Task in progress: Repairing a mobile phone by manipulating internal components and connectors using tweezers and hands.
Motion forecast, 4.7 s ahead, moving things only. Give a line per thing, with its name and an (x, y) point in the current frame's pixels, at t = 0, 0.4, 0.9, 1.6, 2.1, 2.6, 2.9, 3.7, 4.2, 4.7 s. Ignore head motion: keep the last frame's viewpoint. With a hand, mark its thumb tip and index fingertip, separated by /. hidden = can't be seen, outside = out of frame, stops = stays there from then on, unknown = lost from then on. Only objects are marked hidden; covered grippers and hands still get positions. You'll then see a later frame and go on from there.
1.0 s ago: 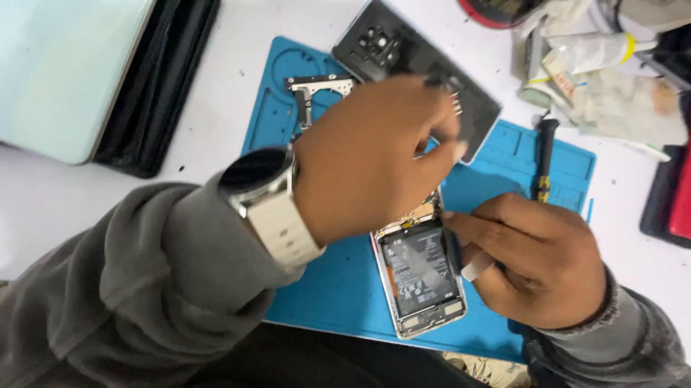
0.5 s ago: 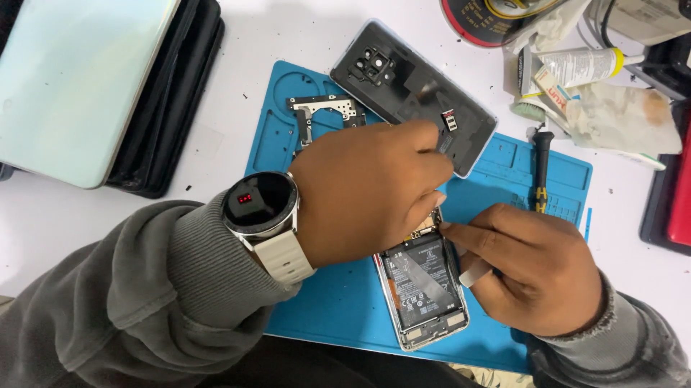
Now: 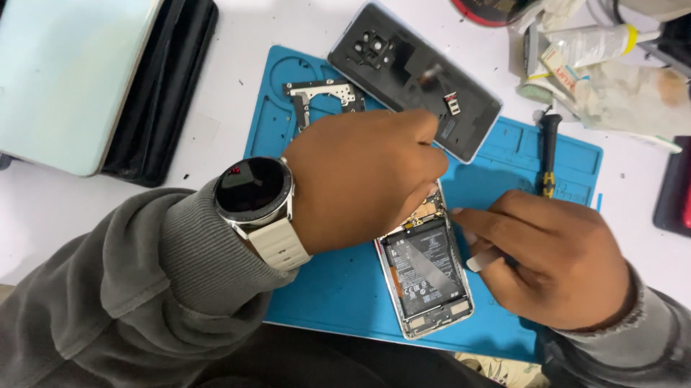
metal tweezers: (486, 258) (576, 200) (547, 214) (538, 215) (541, 218) (543, 222) (541, 221) (537, 220) stops
left hand: (423, 171)/(386, 191) (399, 187)/(381, 209) (397, 200)/(386, 214) (393, 198)/(383, 216) (394, 200)/(379, 215) (395, 199)/(415, 210) (395, 201)/(400, 212) (383, 207)/(397, 219) (385, 204)/(390, 220) (396, 206)/(391, 225)
right hand: (484, 235)/(457, 220) (590, 191)/(523, 191) (483, 228)/(510, 205) (477, 226)/(502, 207) (478, 228)/(502, 205) (481, 231)/(507, 205) (475, 230)/(504, 207) (473, 227)/(496, 205) stops

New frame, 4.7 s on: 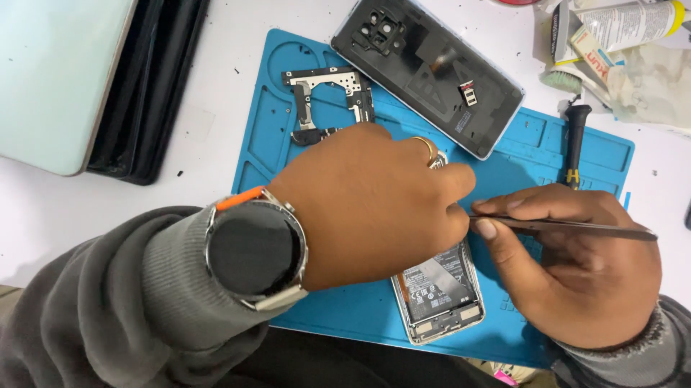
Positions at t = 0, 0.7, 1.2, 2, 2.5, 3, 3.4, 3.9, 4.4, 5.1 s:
metal tweezers: (563, 226) (566, 221) (569, 221) (566, 222) (569, 218) (565, 219) (566, 215) (575, 215) (502, 264) (499, 254)
left hand: (407, 204)/(401, 223) (394, 194)/(432, 211) (397, 196)/(422, 206) (395, 192)/(426, 210) (401, 204)/(427, 218) (406, 199)/(427, 215) (415, 209)/(433, 214) (436, 203)/(410, 212) (415, 169)/(418, 177) (393, 186)/(418, 188)
right hand: (488, 226)/(517, 208) (493, 228)/(522, 204) (492, 224)/(526, 207) (492, 223)/(521, 206) (494, 226)/(519, 204) (495, 227)/(517, 205) (492, 224)/(517, 196) (501, 220)/(526, 193) (489, 271)/(471, 226) (486, 260)/(464, 220)

